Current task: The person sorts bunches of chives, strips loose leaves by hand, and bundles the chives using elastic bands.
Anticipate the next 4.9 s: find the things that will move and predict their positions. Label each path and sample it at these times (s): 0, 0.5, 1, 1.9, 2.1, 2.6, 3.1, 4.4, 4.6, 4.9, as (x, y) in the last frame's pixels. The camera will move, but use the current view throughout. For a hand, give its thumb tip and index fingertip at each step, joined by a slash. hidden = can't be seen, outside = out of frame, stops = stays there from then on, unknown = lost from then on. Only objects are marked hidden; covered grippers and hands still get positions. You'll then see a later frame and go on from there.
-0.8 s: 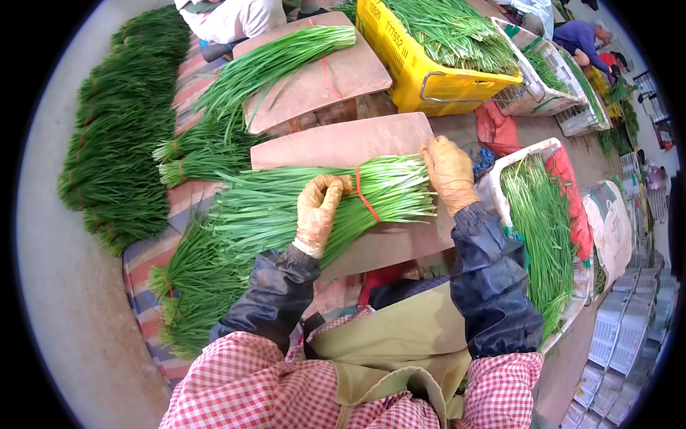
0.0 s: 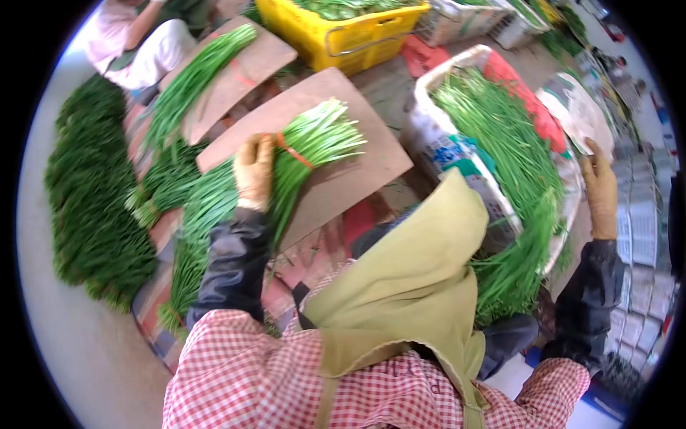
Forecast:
bunch of chives with an orange elastic band: (273, 172) (278, 164) (295, 185) (274, 171) (278, 172) (270, 150) (309, 70) (309, 141) (315, 139) (308, 141)
left hand: (270, 140)/(272, 140) (281, 141)/(279, 137) (301, 138)/(311, 135) (306, 176)/(280, 142) (293, 223)/(283, 189) (283, 163)/(283, 146) (271, 123)/(286, 110) (284, 189)/(261, 160) (264, 198)/(256, 158) (284, 200)/(252, 154)
right hand: (581, 161)/(580, 145) (282, 144)/(276, 145) (325, 183)/(323, 194) (301, 166)/(296, 180) (266, 165)/(265, 155) (307, 116)/(313, 91) (354, 108)/(338, 100) (216, 186)/(213, 146) (271, 139)/(279, 129) (343, 88)/(349, 90)

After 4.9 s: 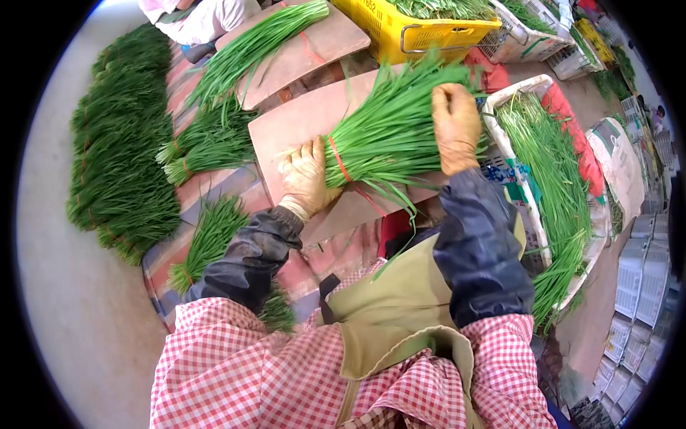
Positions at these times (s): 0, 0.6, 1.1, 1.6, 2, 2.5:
left hand: (339, 187)/(316, 134) (340, 187)/(317, 134) (340, 190)/(316, 133) (368, 168)/(339, 116) (366, 153)/(342, 117) (362, 148)/(342, 118)
right hand: (429, 92)/(432, 94) (401, 147)/(410, 148) (433, 156)/(437, 153) (391, 167)/(391, 168) (383, 154)/(384, 160) (374, 156)/(373, 159)

